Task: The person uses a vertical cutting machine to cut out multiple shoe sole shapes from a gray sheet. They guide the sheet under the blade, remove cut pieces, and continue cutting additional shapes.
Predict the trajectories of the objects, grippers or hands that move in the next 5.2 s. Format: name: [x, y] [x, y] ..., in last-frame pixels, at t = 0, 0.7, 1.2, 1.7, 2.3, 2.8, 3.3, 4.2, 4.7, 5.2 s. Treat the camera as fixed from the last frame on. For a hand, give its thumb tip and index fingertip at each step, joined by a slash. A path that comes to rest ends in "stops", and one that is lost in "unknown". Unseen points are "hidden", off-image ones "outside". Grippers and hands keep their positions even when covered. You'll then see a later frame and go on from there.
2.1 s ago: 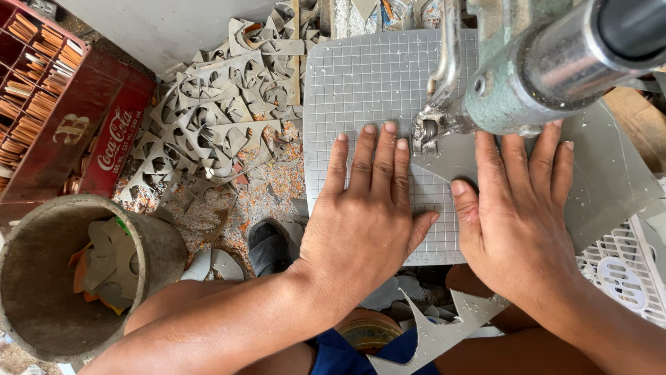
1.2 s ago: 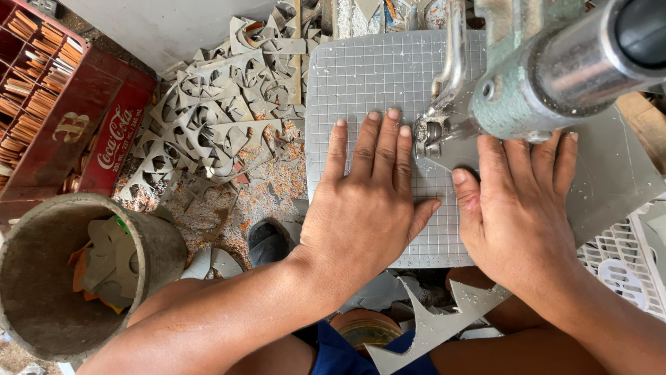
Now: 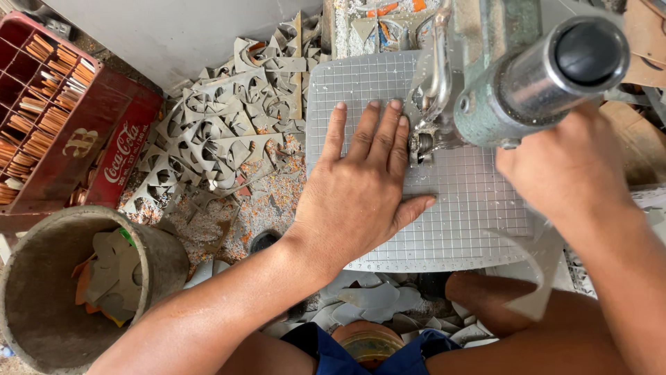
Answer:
gray sheet: [510, 135] [371, 122] [382, 135] [374, 137] [374, 133] [374, 127] [374, 122] [373, 109] [373, 101] [363, 100]
left hand: [435, 200]/[402, 123] [390, 286]/[394, 251] [381, 227]/[366, 179] [383, 234]/[369, 187] [387, 231]/[371, 184] [387, 227]/[371, 180] [386, 221]/[372, 175] [388, 205]/[374, 158] [387, 195]/[375, 149] [393, 195]/[374, 150]
right hand: [517, 136]/[526, 133] [475, 283]/[471, 261] [461, 249]/[458, 233] [456, 236]/[471, 223] [461, 234]/[473, 218] [460, 231]/[472, 212] [463, 218]/[467, 209] [464, 200]/[471, 192] [470, 188]/[467, 177] [472, 173]/[470, 163]

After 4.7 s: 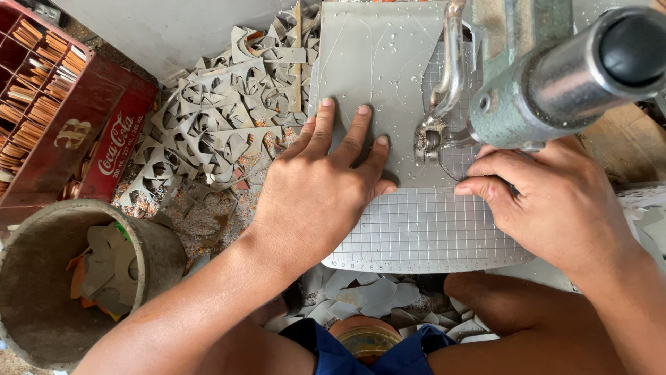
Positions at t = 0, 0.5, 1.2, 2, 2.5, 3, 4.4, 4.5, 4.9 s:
gray sheet: [377, 94] [366, 92] [336, 116] [328, 126] [323, 129] [324, 128] [419, 257] [420, 254] [420, 249]
left hand: [390, 192]/[378, 144] [396, 191]/[377, 145] [369, 242]/[373, 179] [376, 248]/[381, 187] [387, 248]/[385, 186] [389, 244]/[386, 181] [405, 342]/[405, 245] [403, 333]/[399, 235] [401, 316]/[393, 222]
right hand: [474, 184]/[471, 174] [477, 169]/[475, 160] [472, 121]/[481, 101] [480, 110]/[469, 107] [485, 117]/[469, 103] [576, 44]/[483, 49] [447, 245]/[445, 195] [449, 244]/[446, 192] [450, 233]/[445, 184]

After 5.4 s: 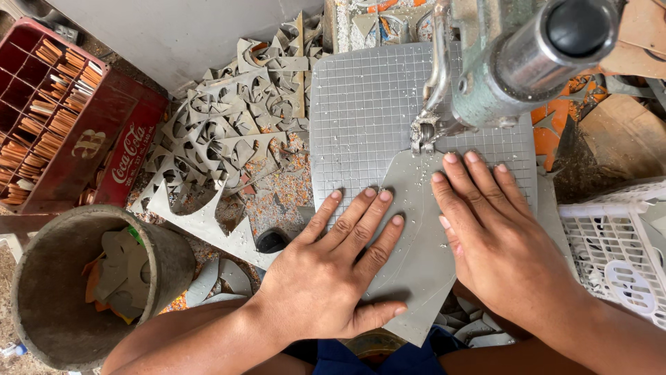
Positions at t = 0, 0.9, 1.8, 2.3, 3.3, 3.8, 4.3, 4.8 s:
gray sheet: [421, 244] [426, 232] [427, 219] [429, 212] [428, 200] [431, 194] [429, 187] [433, 180]
left hand: [404, 304]/[393, 217] [401, 282]/[395, 205] [400, 270]/[396, 192] [399, 262]/[395, 187] [399, 248]/[394, 172] [399, 241]/[395, 164] [421, 261]/[393, 157] [444, 244]/[393, 149]
right hand: [450, 228]/[443, 182] [492, 217]/[466, 188] [499, 196]/[478, 173] [506, 174]/[479, 166] [509, 163]/[480, 150] [490, 169]/[505, 153] [482, 154]/[481, 118] [521, 123]/[507, 77]

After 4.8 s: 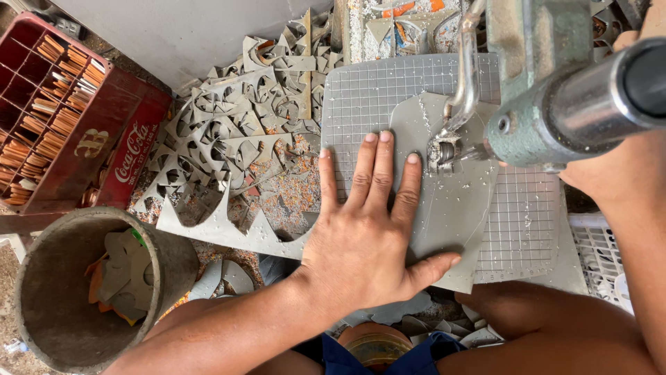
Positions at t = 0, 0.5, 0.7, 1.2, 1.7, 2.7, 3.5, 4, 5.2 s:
gray sheet: [445, 191] [446, 187] [446, 185] [432, 185] [432, 178] [430, 159] [422, 142] [416, 130] [395, 108]
left hand: [455, 258]/[405, 158] [469, 241]/[405, 157] [466, 245]/[409, 152] [396, 285]/[376, 208] [395, 272]/[378, 200] [398, 254]/[379, 179] [407, 242]/[382, 169] [412, 231]/[380, 163] [407, 235]/[371, 154]
right hand: [541, 135]/[526, 85] [476, 288]/[488, 192] [472, 281]/[495, 208] [475, 278]/[492, 211] [479, 265]/[492, 202] [484, 243]/[491, 187] [502, 219]/[494, 172] [502, 206]/[493, 161] [504, 168]/[495, 162]

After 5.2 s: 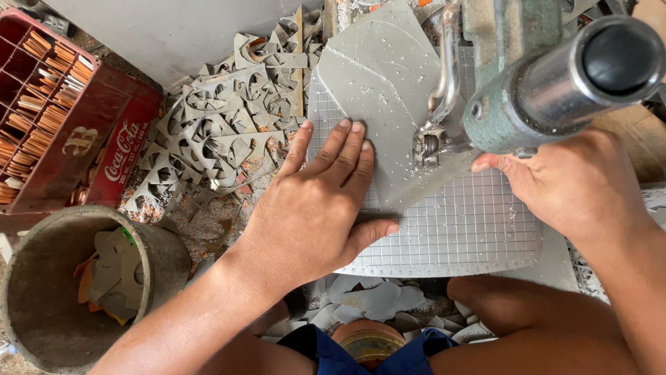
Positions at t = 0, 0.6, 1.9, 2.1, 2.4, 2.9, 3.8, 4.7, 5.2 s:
gray sheet: [385, 104] [372, 93] [349, 103] [347, 107] [343, 117] [332, 137] [343, 163] [342, 149] [339, 138]
left hand: [397, 230]/[361, 149] [384, 188]/[362, 151] [402, 189]/[396, 134] [401, 190]/[396, 129] [402, 186]/[390, 128] [386, 200]/[374, 147] [395, 251]/[385, 207] [396, 233]/[387, 189] [392, 221]/[386, 180]
right hand: [494, 164]/[485, 157] [481, 126]/[473, 102] [524, 79]/[497, 53] [481, 119]/[502, 108] [429, 246]/[458, 201] [468, 241]/[463, 189] [508, 206]/[490, 172] [511, 189]/[494, 150] [511, 183]/[491, 151]

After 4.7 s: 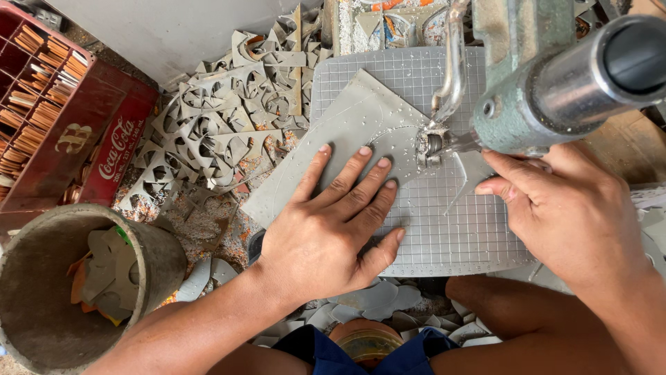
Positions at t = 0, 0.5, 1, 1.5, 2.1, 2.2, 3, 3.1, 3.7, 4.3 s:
gray sheet: [341, 148] [339, 138] [346, 75] [443, 111] [447, 159] [448, 156] [448, 147] [448, 145] [446, 133] [446, 120]
left hand: [396, 233]/[387, 188] [392, 221]/[386, 180] [375, 181]/[369, 134] [428, 262]/[422, 220] [378, 242]/[380, 219] [382, 236]/[388, 212] [377, 230]/[395, 210] [380, 228]/[396, 210] [392, 225]/[396, 201] [395, 211]/[401, 185]
right hand: [509, 190]/[493, 150] [509, 184]/[489, 151] [496, 156]/[489, 146] [439, 302]/[445, 252] [458, 252]/[456, 179] [455, 243]/[458, 175] [465, 234]/[462, 169] [461, 230]/[456, 161] [463, 223]/[460, 153] [467, 209]/[473, 155]

